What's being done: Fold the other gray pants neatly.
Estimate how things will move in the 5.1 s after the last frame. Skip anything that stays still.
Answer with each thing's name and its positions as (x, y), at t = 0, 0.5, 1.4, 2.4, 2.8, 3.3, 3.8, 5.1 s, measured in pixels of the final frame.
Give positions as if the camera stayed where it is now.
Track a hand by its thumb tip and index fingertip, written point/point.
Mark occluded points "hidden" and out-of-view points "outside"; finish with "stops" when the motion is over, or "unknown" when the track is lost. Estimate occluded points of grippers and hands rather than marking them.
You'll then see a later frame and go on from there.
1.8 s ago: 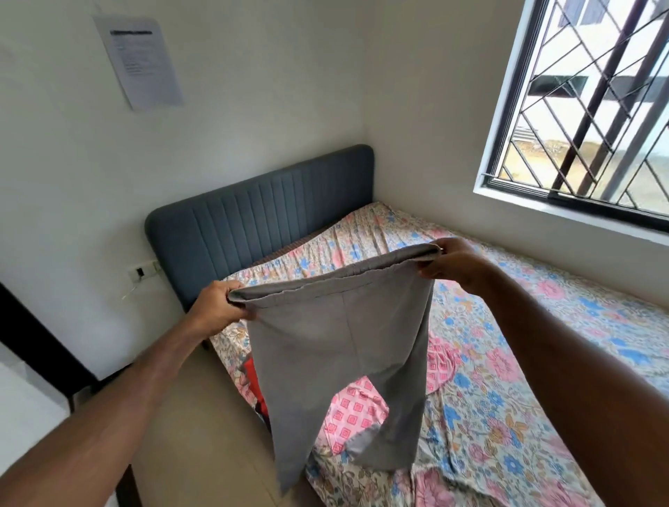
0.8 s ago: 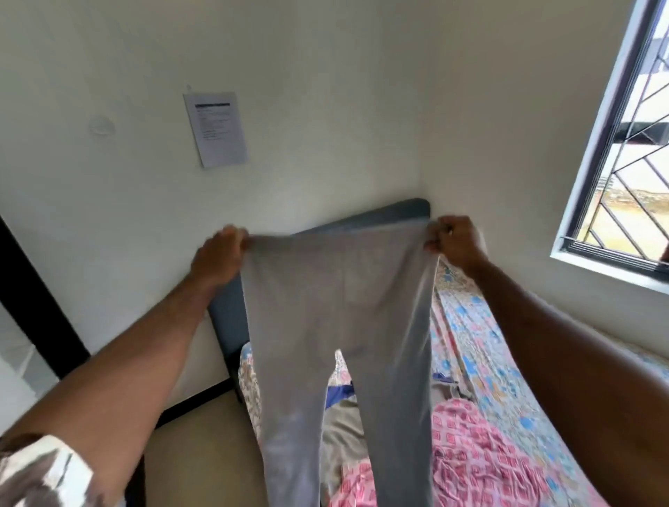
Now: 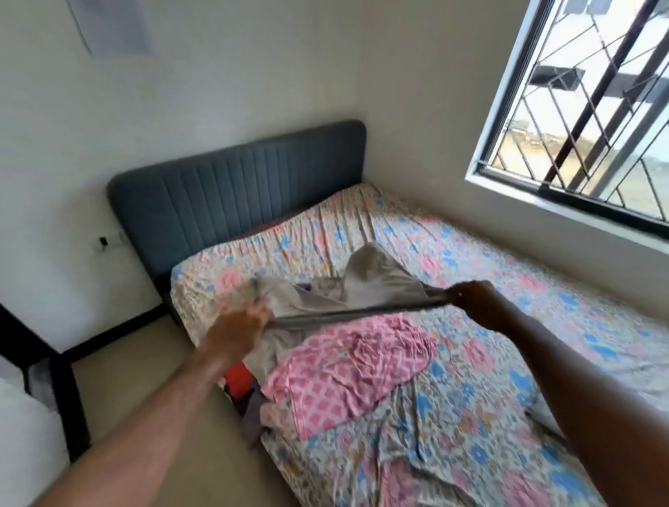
light gray drawstring pants: (345, 291) (388, 446) (404, 485) (384, 472) (369, 459) (369, 459) (369, 459) (336, 441)
left hand: (259, 330)/(264, 327) outside outside outside outside (352, 492)/(355, 498) (367, 389)/(369, 392) (353, 326)/(353, 329)
right hand: (453, 303)/(445, 304) outside outside outside outside (386, 497)/(376, 491) (390, 406)/(385, 404) (347, 339)/(343, 332)

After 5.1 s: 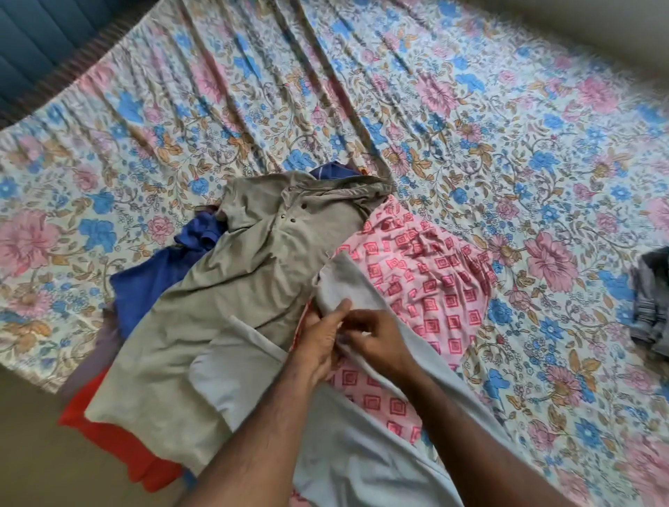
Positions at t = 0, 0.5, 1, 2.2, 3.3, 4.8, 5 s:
light gray drawstring pants: (361, 460) (369, 457) (356, 452) (400, 473) (389, 448) (415, 463) (406, 455)
left hand: (353, 300)/(350, 299) (292, 312)/(307, 310) (189, 363)/(201, 380) outside outside outside outside
right hand: (348, 334)/(335, 319) (315, 303)/(314, 313) (234, 329)/(247, 324) (398, 447)/(403, 430) outside/(479, 492) outside outside

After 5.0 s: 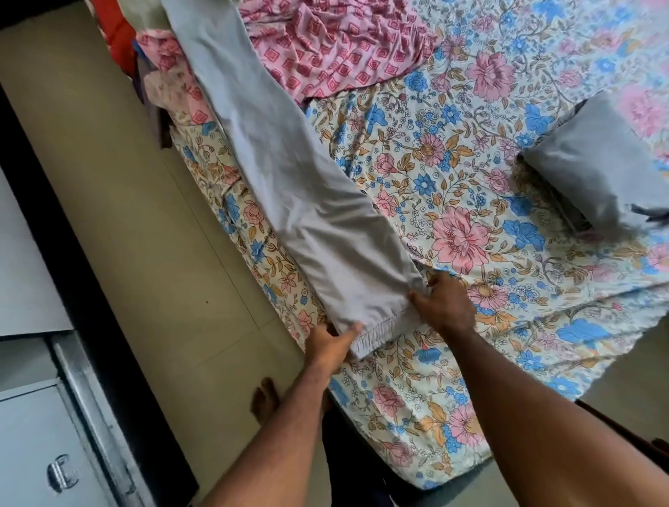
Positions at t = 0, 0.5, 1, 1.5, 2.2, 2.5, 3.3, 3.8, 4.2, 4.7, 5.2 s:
light gray drawstring pants: (293, 178) (298, 182) (276, 163) (246, 108) (252, 111) (281, 157) (320, 224) (336, 239) (330, 240) (332, 238) (324, 235)
left hand: (362, 324)/(345, 333) (300, 245)/(289, 247) (224, 126)/(216, 131) (157, 2)/(154, 15) outside (131, 26)/(200, 68) (343, 287)/(331, 284) (369, 329)/(360, 324) (329, 279)/(316, 293) (275, 192)/(259, 203) (267, 194)/(262, 197)
right hand: (408, 283)/(426, 284) (368, 235)/(377, 214) (282, 117)/(290, 105) outside outside (233, 71)/(222, 51) (370, 254)/(374, 260) (406, 309)/(404, 303) (414, 283)/(410, 280) (343, 187)/(352, 168) (317, 161)/(330, 158)

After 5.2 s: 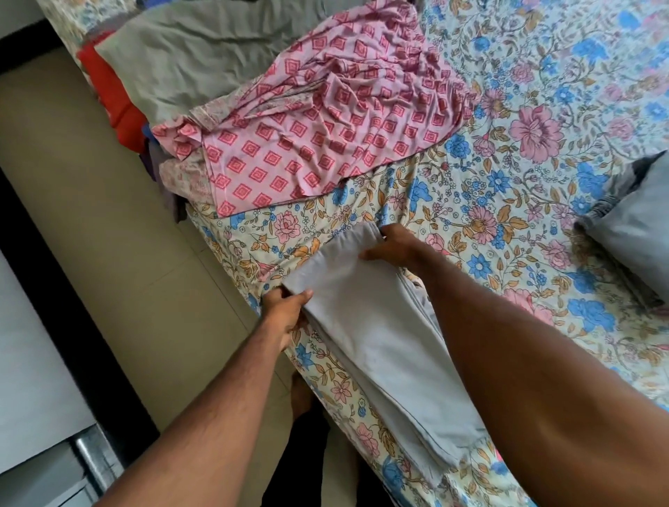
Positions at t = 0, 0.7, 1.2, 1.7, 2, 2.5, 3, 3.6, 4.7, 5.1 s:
light gray drawstring pants: (378, 340) (340, 252) (362, 320) (364, 319) (364, 319) (361, 317) (357, 318) (357, 288) outside outside
left hand: (310, 296)/(303, 297) (282, 204)/(272, 183) (318, 392)/(335, 375) (333, 312)/(289, 291) (342, 366)/(321, 283) (338, 353)/(286, 306) (331, 306)/(309, 307) (343, 272)/(324, 224) outside (653, 223)/(657, 205)
right hand: (363, 256)/(373, 245) (374, 177)/(371, 162) (431, 352)/(415, 341) (401, 293)/(407, 257) (411, 355)/(413, 277) (420, 359)/(437, 338) (379, 299)/(401, 294) (374, 289)/(388, 270) outside outside

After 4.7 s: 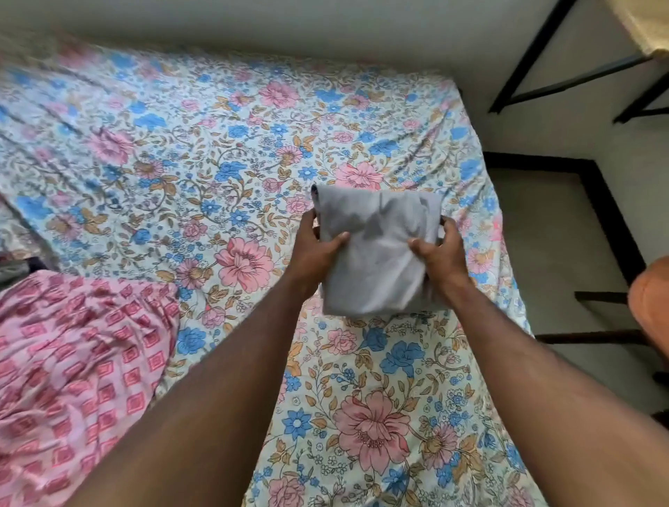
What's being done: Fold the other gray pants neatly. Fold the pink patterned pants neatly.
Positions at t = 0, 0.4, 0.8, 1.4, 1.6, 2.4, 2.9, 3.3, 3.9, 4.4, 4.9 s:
pink diamond-patterned pants: (73, 361) (73, 361) (73, 361) (73, 361) (73, 361) (66, 414) (67, 458) (62, 457) (47, 449) (13, 504) (53, 443)
left hand: (352, 237)/(328, 213) (355, 289)/(347, 270) (273, 339)/(270, 341) outside outside outside outside outside (105, 462)/(63, 451) outside/(75, 489) outside
right hand: (411, 244)/(432, 221) (405, 283)/(408, 269) (305, 319)/(303, 315) (102, 490)/(103, 469) (67, 499)/(79, 473) (32, 445)/(43, 416) outside/(87, 497) (94, 467)/(108, 441) (119, 472)/(103, 456) outside/(78, 469) outside

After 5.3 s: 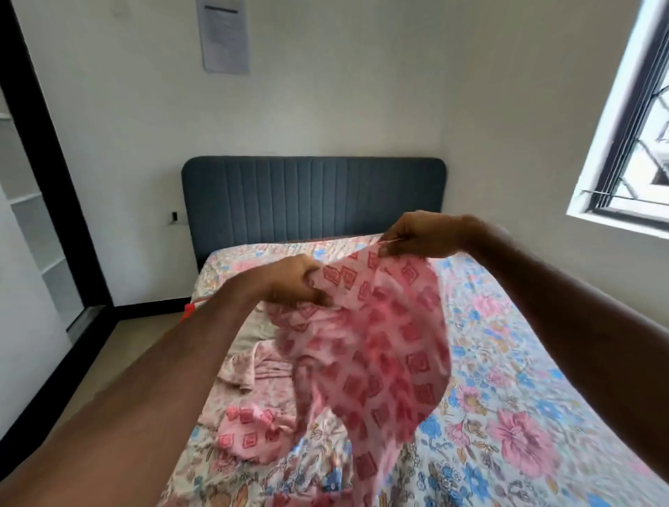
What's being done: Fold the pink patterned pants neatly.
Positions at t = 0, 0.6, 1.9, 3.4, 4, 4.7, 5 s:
pink diamond-patterned pants: (361, 355) (347, 341) (369, 275) (352, 490) (340, 479) (303, 474) (304, 472)
left hand: (337, 299)/(333, 290) (276, 226)/(278, 216) (299, 273)/(318, 261) outside outside outside outside
right hand: (376, 252)/(385, 258) (445, 222)/(426, 216) (454, 297)/(449, 292) outside outside outside outside

